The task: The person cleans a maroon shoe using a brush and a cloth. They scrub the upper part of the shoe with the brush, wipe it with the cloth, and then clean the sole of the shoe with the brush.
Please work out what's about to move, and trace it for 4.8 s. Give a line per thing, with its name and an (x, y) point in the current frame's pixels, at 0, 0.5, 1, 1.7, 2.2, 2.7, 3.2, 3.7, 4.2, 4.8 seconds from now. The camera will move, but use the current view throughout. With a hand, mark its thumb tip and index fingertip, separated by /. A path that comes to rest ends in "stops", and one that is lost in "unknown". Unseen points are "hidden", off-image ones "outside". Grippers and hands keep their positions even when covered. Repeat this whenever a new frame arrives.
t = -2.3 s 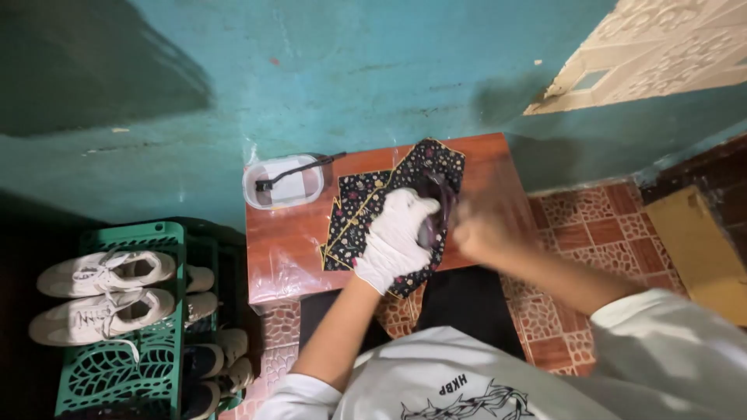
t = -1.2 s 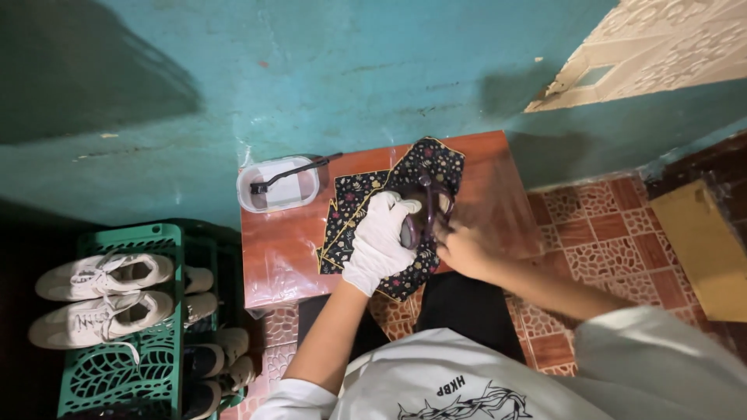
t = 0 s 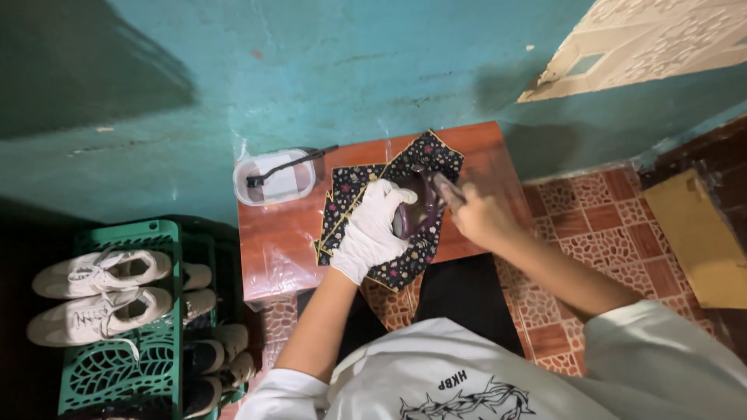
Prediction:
maroon strap shoe: (416, 205) (421, 209) (419, 209) (355, 211) (351, 216) (350, 212) (351, 211) (358, 210) (358, 210) (387, 232)
wooden shoe brush: (448, 191) (444, 217) (448, 194) (502, 187) (451, 197) (451, 195) (459, 203) (422, 189) (430, 188) (430, 194)
left hand: (403, 241)/(413, 200) (411, 247)/(420, 203) (409, 243)/(418, 201) (327, 230)/(301, 201) (310, 226)/(298, 216) (310, 219)/(300, 212) (309, 219)/(302, 211) (310, 208)/(304, 225) (341, 221)/(314, 213) (368, 295)/(381, 238)
right hand: (456, 214)/(444, 190) (438, 243)/(436, 232) (454, 216)/(444, 192) (508, 189)/(506, 169) (458, 201)/(458, 191) (460, 203)/(461, 187) (472, 203)/(471, 195) (432, 207)/(438, 176) (441, 206)/(449, 180) (445, 202)/(444, 181)

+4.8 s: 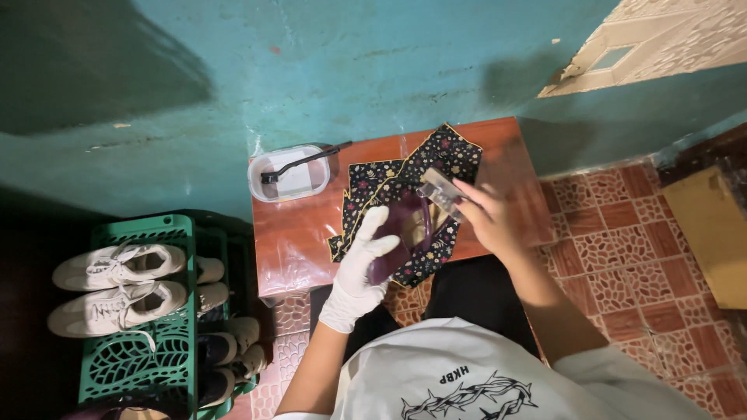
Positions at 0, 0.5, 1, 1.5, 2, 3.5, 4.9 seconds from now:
maroon strap shoe: (403, 233) (410, 230) (409, 221) (429, 209) (440, 204) (442, 210) (444, 211)
wooden shoe brush: (444, 194) (455, 196) (462, 209) (455, 217) (454, 226) (466, 214) (457, 234)
left hand: (384, 296)/(396, 238) (399, 282)/(404, 241) (402, 256)/(400, 217) (449, 234)/(422, 176) (456, 211)/(448, 175) (452, 218)/(449, 184) (444, 219)/(443, 187)
right hand: (459, 201)/(458, 181) (470, 206)/(463, 187) (480, 218)/(467, 211) (449, 235)/(447, 222) (451, 244)/(445, 230) (454, 233)/(457, 228) (458, 256)/(449, 237)

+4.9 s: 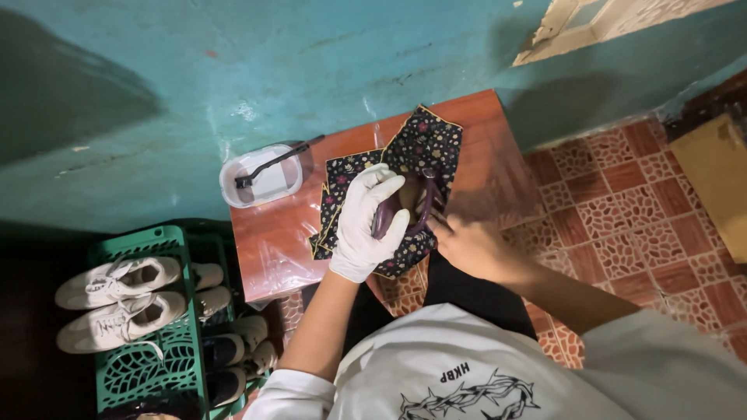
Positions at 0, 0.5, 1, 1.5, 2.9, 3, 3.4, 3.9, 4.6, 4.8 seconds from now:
maroon strap shoe: (406, 203) (399, 204) (387, 204) (386, 209) (392, 204) (387, 204) (384, 203) (392, 216) (407, 228) (399, 220)
wooden shoe brush: (439, 219) (436, 217) (449, 238) (446, 198) (455, 216) (470, 202) (449, 188) (483, 213) (439, 244) (451, 219)
left hand: (407, 212)/(403, 178) (393, 209)/(387, 177) (372, 209)/(365, 179) (379, 219)/(375, 188) (374, 201)/(367, 173) (363, 203)/(356, 180) (366, 198)/(359, 175) (383, 226)/(375, 196) (413, 244)/(413, 211) (393, 235)/(392, 203)
right hand: (441, 242)/(431, 223) (440, 239)/(426, 220) (464, 249)/(449, 231) (453, 218)/(445, 207) (469, 223)/(460, 199) (489, 206)/(481, 185) (454, 205)/(441, 189) (494, 214)/(490, 198) (438, 240)/(437, 223) (459, 221)/(455, 200)

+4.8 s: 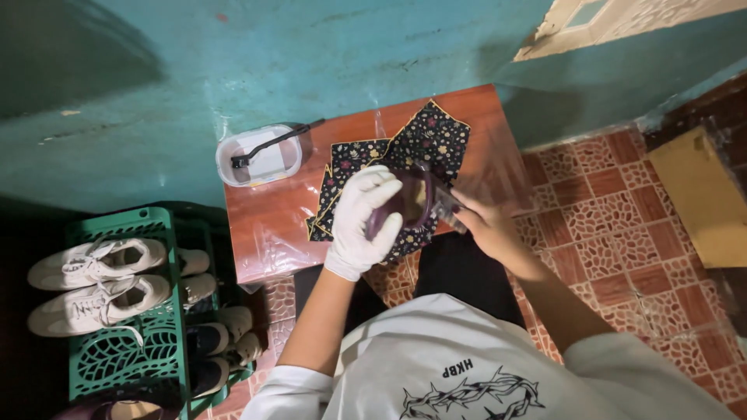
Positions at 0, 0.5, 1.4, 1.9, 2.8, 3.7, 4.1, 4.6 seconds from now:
maroon strap shoe: (406, 201) (398, 197) (380, 195) (384, 190) (384, 165) (392, 158) (388, 157) (427, 172)
wooden shoe brush: (449, 210) (442, 212) (437, 199) (440, 195) (423, 206) (414, 230) (412, 232) (431, 238)
left hand: (399, 216)/(400, 183) (386, 206)/(381, 175) (344, 196)/(339, 162) (360, 193)/(360, 158) (396, 176)/(395, 169) (366, 177)/(389, 165) (361, 164)/(393, 175) (394, 177)/(409, 184)
right hand: (458, 212)/(454, 191) (453, 219)/(449, 201) (450, 217)/(444, 193) (439, 211)/(429, 193) (436, 208)/(429, 194) (427, 236)/(414, 217) (428, 237)/(415, 218) (441, 238)/(425, 223)

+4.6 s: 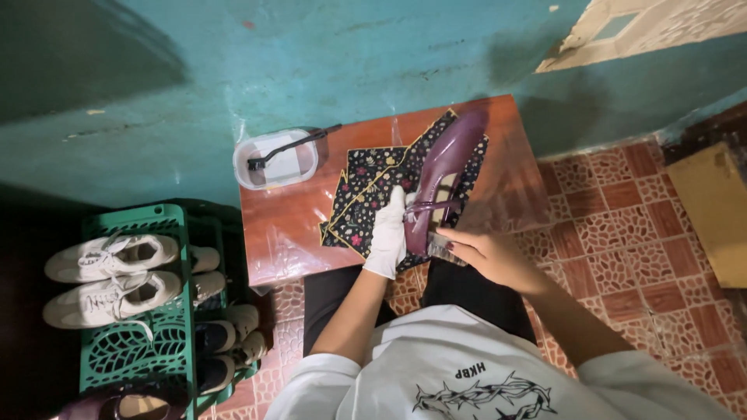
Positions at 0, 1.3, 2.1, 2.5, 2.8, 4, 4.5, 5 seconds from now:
maroon strap shoe: (442, 180) (437, 184) (433, 200) (409, 185) (402, 171) (411, 170) (403, 187) (402, 186)
wooden shoe brush: (445, 247) (437, 233) (419, 264) (441, 258) (424, 239) (431, 216) (424, 236) (416, 247)
left hand: (409, 183)/(423, 190) (416, 186)/(420, 204) (396, 198)/(405, 208) (391, 189)/(399, 194) (385, 186)/(396, 185) (393, 194)/(397, 193) (384, 201)/(385, 205) (383, 205)/(387, 205)
right hand: (455, 247)/(439, 231) (437, 251)/(424, 234) (429, 259)/(422, 246) (456, 265)/(446, 241) (434, 260)/(424, 239) (434, 236)/(431, 224) (430, 253)/(424, 237) (427, 243)/(421, 233)

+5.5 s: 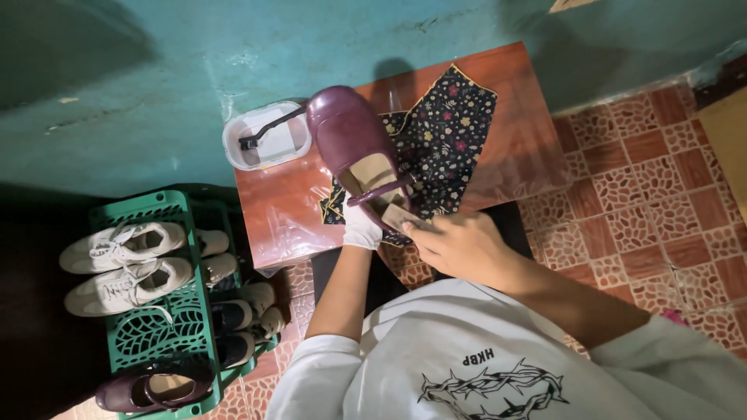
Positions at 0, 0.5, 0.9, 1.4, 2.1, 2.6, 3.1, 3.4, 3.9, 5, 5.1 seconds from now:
maroon strap shoe: (358, 152) (360, 162) (336, 168) (335, 160) (359, 149) (405, 140) (415, 140) stops
wooden shoe brush: (404, 220) (393, 229) (381, 225) (384, 217) (410, 192) (422, 205) (426, 215) (430, 210) (417, 175) (435, 188) (439, 182)
left hand: (384, 179)/(390, 179) (367, 227)/(373, 224) (347, 236)/(354, 233) (351, 234)/(359, 230) (375, 163)/(383, 161) (384, 159)/(388, 147) (434, 206)/(387, 142) (423, 209)/(393, 153) (411, 203)/(380, 151) (419, 214)/(375, 149) (419, 216)/(376, 150)
right hand: (420, 241)/(412, 234) (406, 254)/(395, 239) (401, 249)/(385, 230) (406, 234)/(390, 225) (412, 213)/(403, 201) (427, 209)/(420, 194) (424, 211)/(416, 199) (422, 210)/(415, 197) (421, 199)/(419, 189) (445, 199)/(440, 177) (452, 187)/(448, 168)

